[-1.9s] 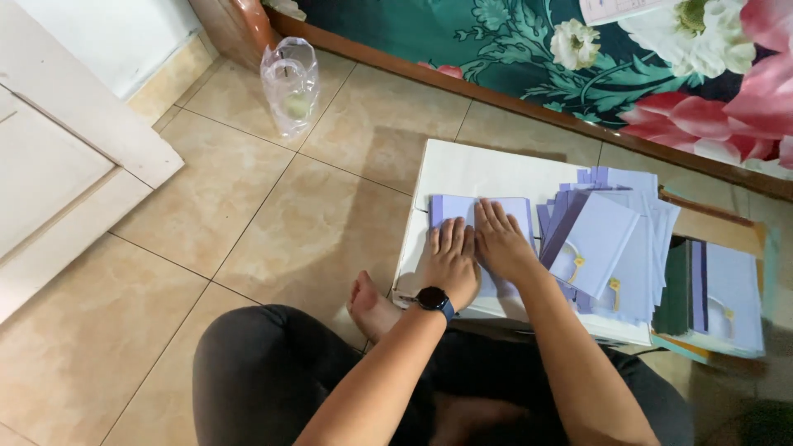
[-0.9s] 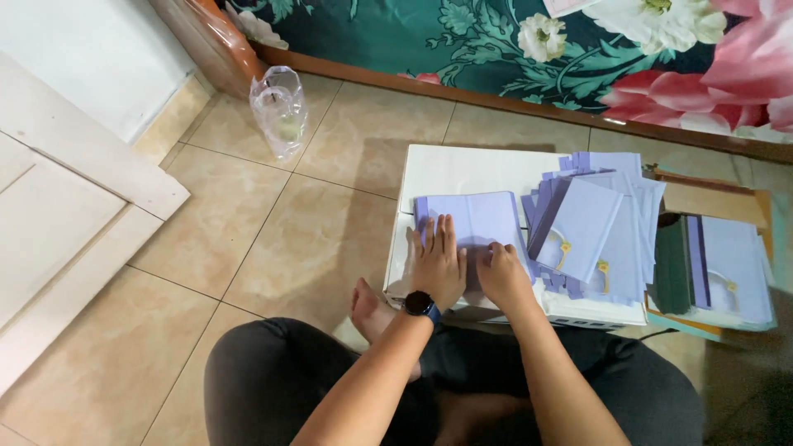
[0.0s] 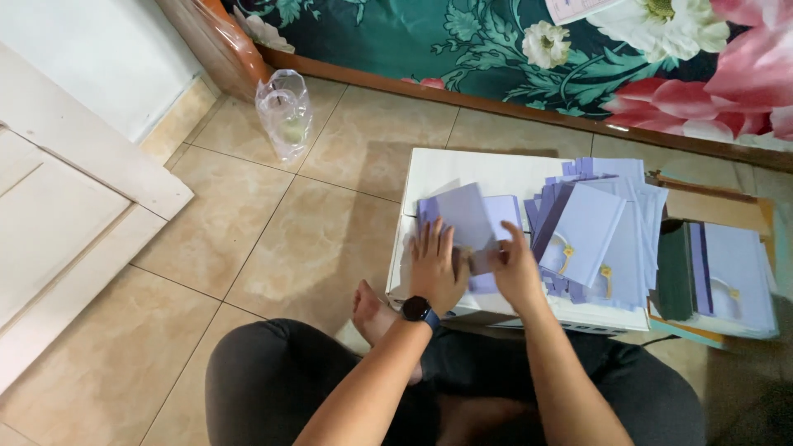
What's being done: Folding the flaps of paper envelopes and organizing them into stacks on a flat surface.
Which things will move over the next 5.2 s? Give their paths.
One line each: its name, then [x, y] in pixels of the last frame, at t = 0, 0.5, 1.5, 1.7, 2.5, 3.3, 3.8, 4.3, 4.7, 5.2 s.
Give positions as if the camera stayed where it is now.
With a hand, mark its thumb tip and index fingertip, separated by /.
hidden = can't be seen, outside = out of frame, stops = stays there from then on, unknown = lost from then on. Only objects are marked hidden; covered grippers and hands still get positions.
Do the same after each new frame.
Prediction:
lavender paper envelope: [466, 225] [608, 230] [603, 226] [603, 226] [603, 226] [603, 226] [603, 226] hidden hidden hidden
lavender paper envelope: hidden [477, 246] [479, 241] [471, 239] [469, 237] [480, 243] [481, 242] [600, 231] [571, 231] [571, 231]
left hand: [465, 256]/[453, 228] [486, 278]/[477, 242] [480, 269]/[475, 245] [457, 247]/[459, 231] [449, 258]/[447, 228] [455, 258]/[453, 227] [470, 251]/[457, 230] [479, 263]/[461, 232] [482, 268]/[486, 251] [491, 275]/[481, 242]
right hand: [492, 256]/[502, 222] [571, 246]/[582, 232] [521, 232]/[501, 237] [478, 261]/[475, 253] [453, 226]/[458, 194] [471, 290]/[480, 251] [481, 265]/[482, 251] [629, 268]/[652, 245] [530, 257]/[553, 229] [505, 264]/[527, 243]

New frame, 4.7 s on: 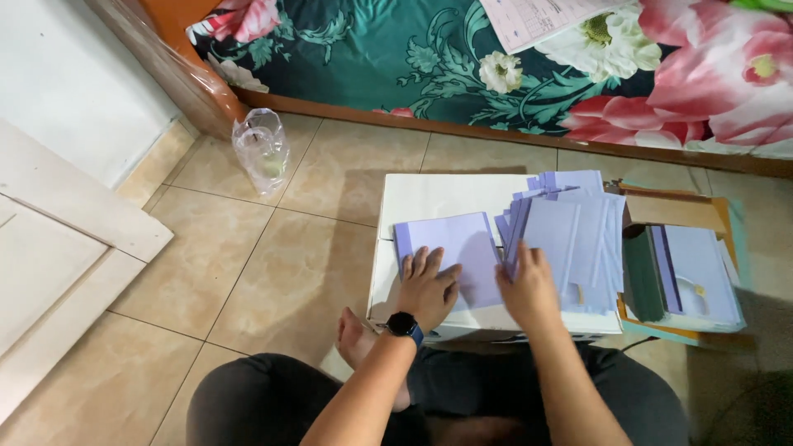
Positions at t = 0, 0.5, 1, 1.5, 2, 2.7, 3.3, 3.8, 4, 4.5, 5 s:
lavender paper envelope: [451, 261] [451, 261] [447, 262] [455, 257] [447, 260] [441, 260] [436, 259] [449, 260] [446, 259] [545, 235] [548, 246]
left hand: [456, 285]/[460, 268] [464, 292]/[454, 260] [463, 293]/[451, 260] [459, 294]/[451, 260] [414, 261]/[413, 238] [439, 285]/[429, 250] [424, 276]/[421, 248] [429, 274]/[431, 244] [435, 277]/[430, 245] [466, 302]/[454, 263] [475, 307]/[458, 264]
right hand: [502, 271]/[521, 243] [481, 280]/[500, 257] [483, 279]/[500, 264] [488, 266]/[487, 255] [452, 291]/[456, 290] [450, 274]/[438, 243] [437, 271]/[432, 240] [450, 291]/[459, 266] [455, 279]/[462, 259] [562, 266]/[578, 238] [573, 276]/[585, 254]

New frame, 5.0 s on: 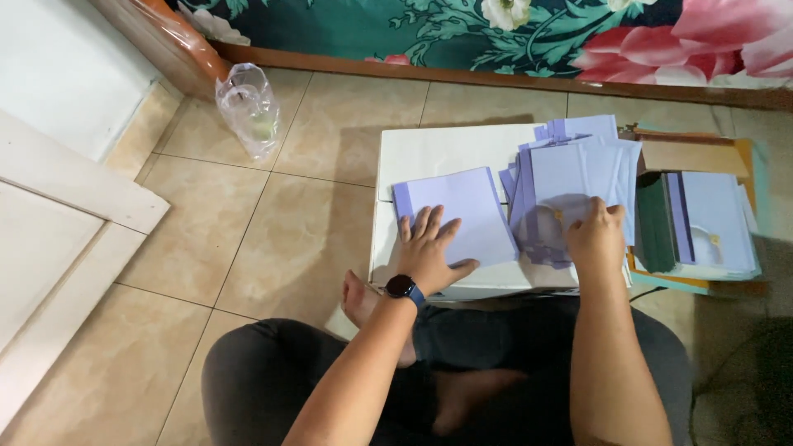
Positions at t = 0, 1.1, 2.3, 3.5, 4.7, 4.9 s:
lavender paper envelope: [455, 222] [448, 219] [442, 220] stops
left hand: [475, 264]/[458, 220] [453, 236]/[448, 225] [423, 225]/[422, 222] [414, 232]/[406, 204] [434, 241]/[430, 212] [434, 239]/[427, 210]
right hand: [578, 229]/[593, 205] [479, 225]/[478, 209] [447, 255]/[446, 235] [449, 247]/[450, 216] [440, 211]/[433, 182] [446, 224]/[440, 194]

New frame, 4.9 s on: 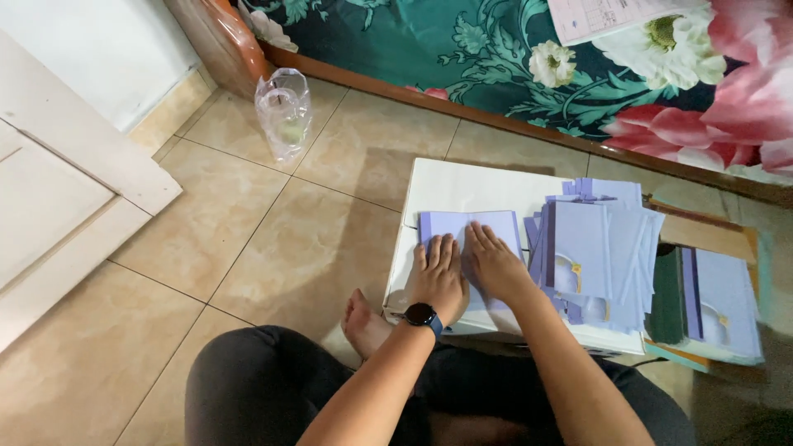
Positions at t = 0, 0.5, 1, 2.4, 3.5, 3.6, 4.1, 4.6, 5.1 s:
lavender paper envelope: [472, 256] [481, 256] [603, 255] [594, 257] [594, 257] [594, 257] hidden hidden hidden
lavender paper envelope: hidden hidden [482, 260] [471, 256] [472, 264] [470, 262] [605, 257] [591, 248] [591, 248]
left hand: [462, 272]/[458, 242] [465, 274]/[458, 236] [497, 295]/[489, 260] [457, 278]/[460, 246] [459, 284]/[455, 249] [466, 271]/[455, 239] [494, 311]/[480, 263] [490, 310]/[480, 262] [491, 293]/[471, 269]
right hand: [473, 258]/[470, 229] [480, 274]/[497, 254] [624, 286]/[635, 268] [477, 285]/[472, 279] [473, 287]/[486, 276] [473, 282]/[479, 270] [631, 286]/[658, 273] [508, 281]/[524, 263] [498, 269]/[505, 245]

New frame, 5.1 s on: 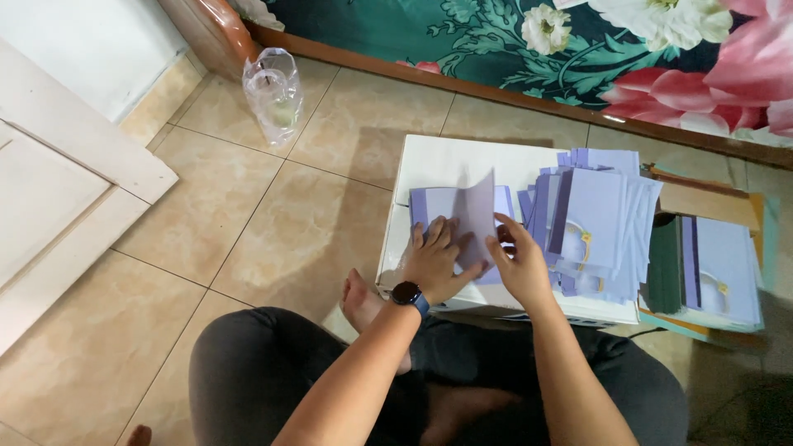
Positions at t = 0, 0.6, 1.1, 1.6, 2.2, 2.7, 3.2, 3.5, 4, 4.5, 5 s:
lavender paper envelope: [471, 232] [465, 232] [467, 233] [467, 233] [467, 235] [471, 238] [475, 217] [589, 223] [576, 216] stops
left hand: [483, 266]/[463, 243] [439, 245]/[439, 207] [454, 252]/[444, 218] [457, 254]/[444, 218] [457, 253]/[445, 219] [452, 247]/[449, 218] [475, 250]/[447, 209] [491, 277]/[475, 232] [485, 278]/[471, 234] [483, 272]/[468, 233] [479, 271]/[468, 230]
right hand: [490, 241]/[497, 217] [469, 261]/[467, 258] [468, 268]/[469, 258] [472, 267]/[469, 257] [469, 233]/[457, 204] [470, 293]/[473, 268] [506, 245]/[517, 218] [608, 257]/[633, 233] [504, 254]/[517, 241] [509, 250]/[523, 238] [519, 238]/[519, 225]

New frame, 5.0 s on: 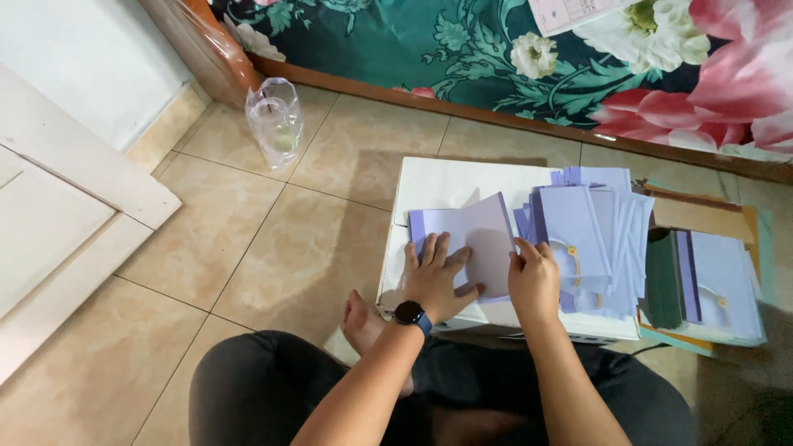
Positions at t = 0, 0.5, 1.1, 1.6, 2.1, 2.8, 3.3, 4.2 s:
lavender paper envelope: [468, 251] [471, 247] [456, 249] [461, 253] [460, 251] [561, 204] [587, 232] [587, 232]
left hand: [478, 289]/[466, 249] [479, 289]/[467, 250] [462, 264]/[455, 245] [452, 270]/[438, 238] [443, 263]/[434, 233] [484, 281]/[466, 246] [483, 284]/[472, 255] [480, 281]/[471, 248]
right hand: [516, 255]/[516, 243] [499, 259]/[497, 247] [479, 263]/[464, 261] [460, 272]/[460, 240] [461, 305]/[461, 282] [588, 251]/[598, 227] [542, 259]/[548, 244] [515, 257]/[517, 244]

